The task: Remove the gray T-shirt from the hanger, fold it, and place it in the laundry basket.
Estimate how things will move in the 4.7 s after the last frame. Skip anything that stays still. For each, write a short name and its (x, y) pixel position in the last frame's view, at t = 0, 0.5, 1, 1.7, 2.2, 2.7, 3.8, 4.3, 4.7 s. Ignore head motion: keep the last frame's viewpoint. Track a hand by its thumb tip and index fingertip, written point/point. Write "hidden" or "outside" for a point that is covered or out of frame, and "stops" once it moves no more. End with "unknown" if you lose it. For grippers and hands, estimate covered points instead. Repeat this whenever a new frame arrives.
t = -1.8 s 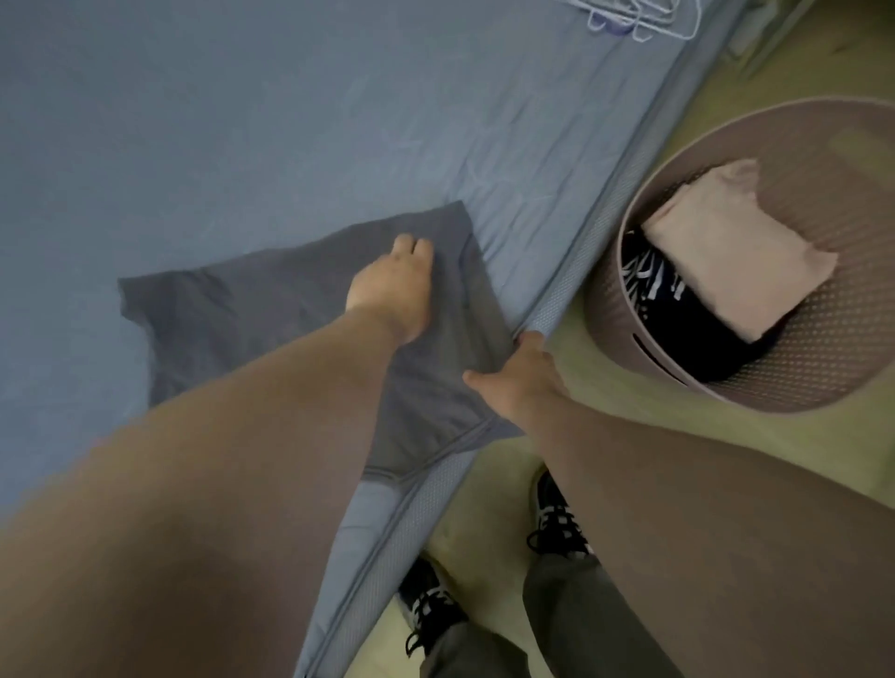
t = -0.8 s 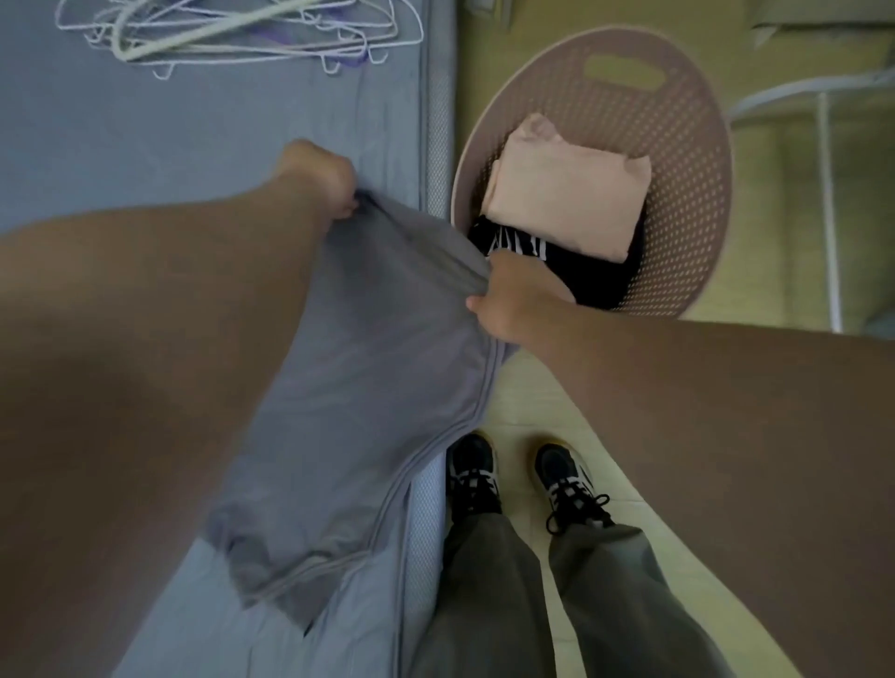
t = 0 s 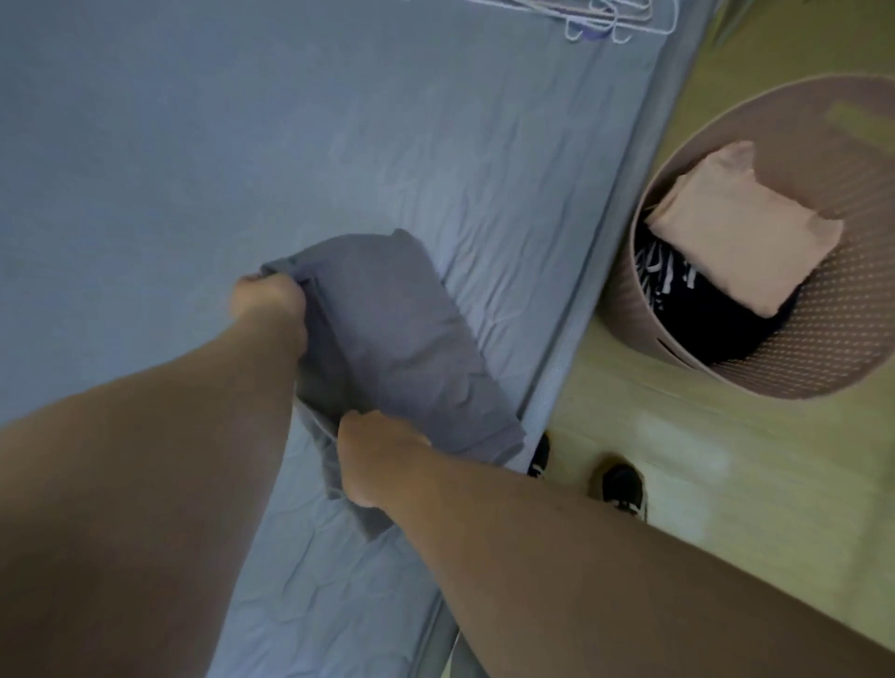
gray T-shirt: (392, 356) (383, 370) (373, 377) (380, 378) (418, 429) (377, 400) (426, 303) (792, 261) (708, 309)
left hand: (281, 276)/(279, 279) (297, 330)/(254, 339) (326, 400)/(296, 415) (381, 480)/(376, 492) (413, 545)/(406, 548) (308, 476)/(313, 444) (358, 287)/(355, 307) (747, 200)/(706, 205) (671, 267)/(648, 259)
right hand: (361, 453)/(360, 426) (331, 461)/(353, 439) (445, 401)/(471, 358) (467, 427)/(489, 414) (522, 477)/(537, 451) (509, 409)/(472, 410) (500, 248)/(525, 267) (894, 277)/outside (774, 332)/(809, 303)

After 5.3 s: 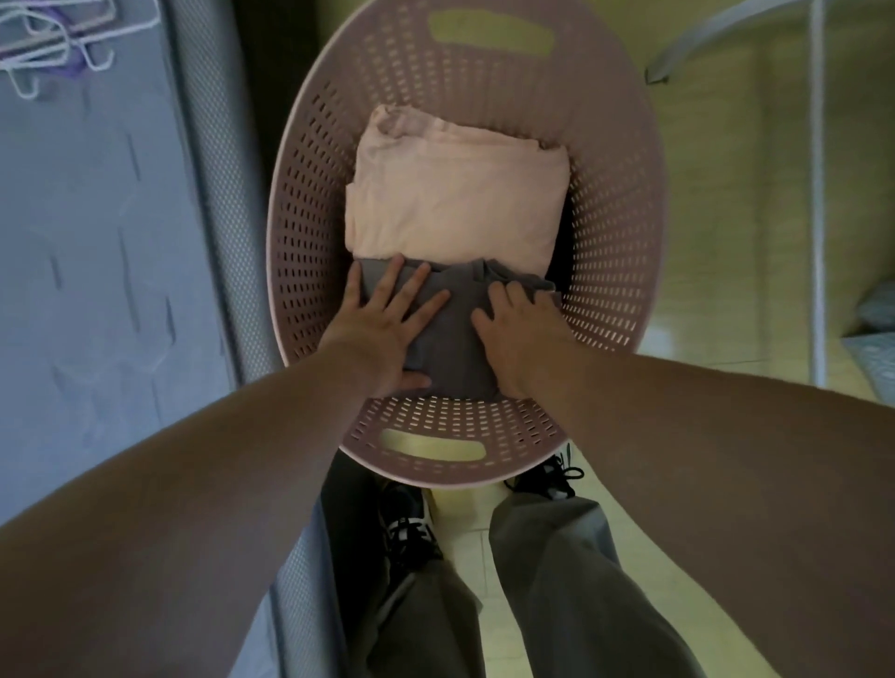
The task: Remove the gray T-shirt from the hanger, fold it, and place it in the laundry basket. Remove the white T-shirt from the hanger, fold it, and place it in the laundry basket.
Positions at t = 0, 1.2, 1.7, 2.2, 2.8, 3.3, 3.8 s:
left hand: (438, 375)/(446, 282) (434, 316)/(415, 203) (266, 565)/(301, 484) unknown
right hand: (497, 366)/(477, 307) (492, 307)/(502, 235) (769, 591)/(674, 364) unknown

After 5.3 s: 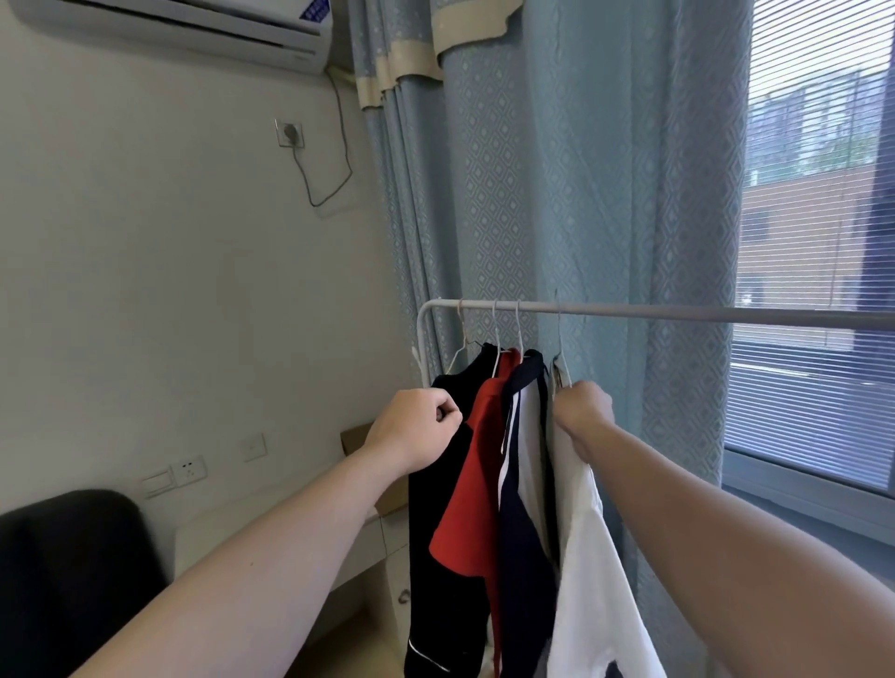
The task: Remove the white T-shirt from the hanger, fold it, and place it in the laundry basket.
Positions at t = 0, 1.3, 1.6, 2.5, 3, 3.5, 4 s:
white T-shirt with lettering: (590, 573) outside outside (458, 648) outside outside outside
white wire hanger: (564, 380) (760, 472) (669, 459) (391, 435) (302, 482) (240, 542) (253, 570)
left hand: (456, 413)/(457, 423) (648, 467)/(659, 489) (641, 435)/(653, 460) (376, 403)/(376, 440) (267, 438)/(277, 473) (198, 484)/(227, 487) (153, 541)/(177, 543)
right hand: (567, 397)/(565, 402) outside/(873, 496) (798, 491)/(777, 496) (555, 482)/(545, 473) (423, 460)/(424, 467) (423, 441)/(413, 493) (412, 473)/(402, 504)

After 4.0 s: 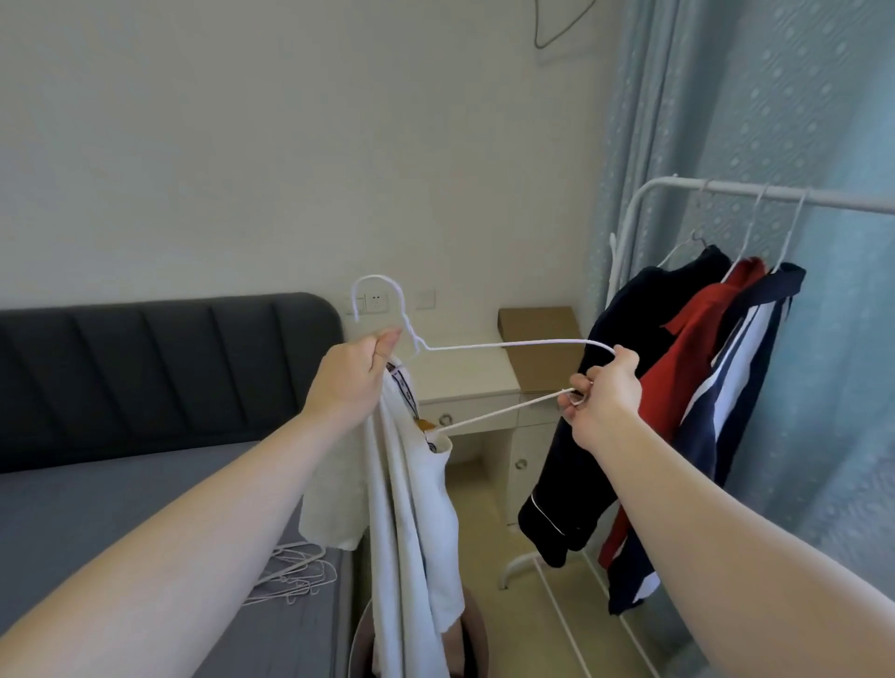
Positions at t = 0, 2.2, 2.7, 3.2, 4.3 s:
white T-shirt with lettering: (403, 524) (184, 577) (182, 571) (143, 589) outside
white wire hanger: (441, 384) hidden (250, 569) stops
left hand: (393, 327)/(398, 339) (160, 543)/(147, 552) (160, 532)/(149, 548) (116, 512)/(105, 525) outside

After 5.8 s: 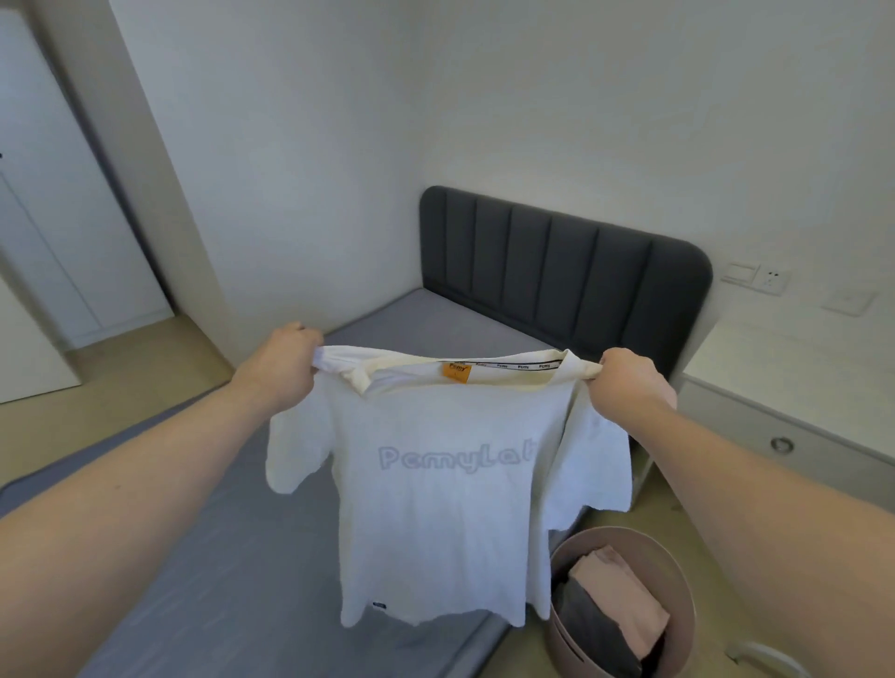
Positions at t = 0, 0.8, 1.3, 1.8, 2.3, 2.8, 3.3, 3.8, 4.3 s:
white T-shirt with lettering: (445, 489) (423, 493) (364, 592) (394, 519) (433, 491) (447, 502) (464, 499) (467, 509) (478, 510)
left hand: (303, 363)/(309, 361) (328, 404)/(312, 428) (297, 497)/(250, 517) (323, 430)/(315, 433) (367, 433)/(363, 431) (441, 443)/(445, 430) (481, 448)/(478, 447) (514, 449)/(506, 455) (525, 458)/(514, 462)
right hand: (608, 380)/(604, 385) (539, 410)/(556, 441) (462, 504)/(475, 519) (481, 447)/(485, 442) (479, 440)/(488, 439) (496, 464)/(501, 470) (518, 466)/(520, 472) (518, 474)/(526, 491) (528, 484)/(524, 470)

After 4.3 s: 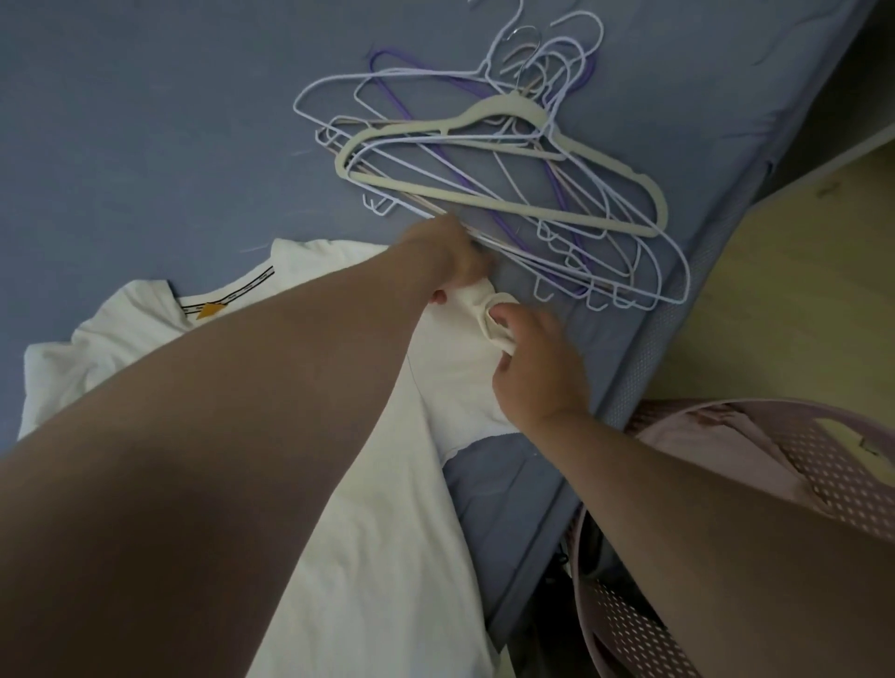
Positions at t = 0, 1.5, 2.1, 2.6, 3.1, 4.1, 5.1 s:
white T-shirt with lettering: (371, 510) (396, 511) (401, 521) (328, 530) (249, 519) (232, 544) (245, 553)
left hand: (493, 256)/(460, 275) (554, 237)/(555, 228) (495, 239)/(492, 238) (284, 392)/(268, 368) (62, 410)/(41, 393) outside outside
right hand: (511, 356)/(493, 308) (554, 366)/(556, 378) (488, 376)/(496, 363) (341, 480)/(345, 441) (246, 439)/(243, 409) (27, 495)/(41, 482) (11, 530)/(14, 530)

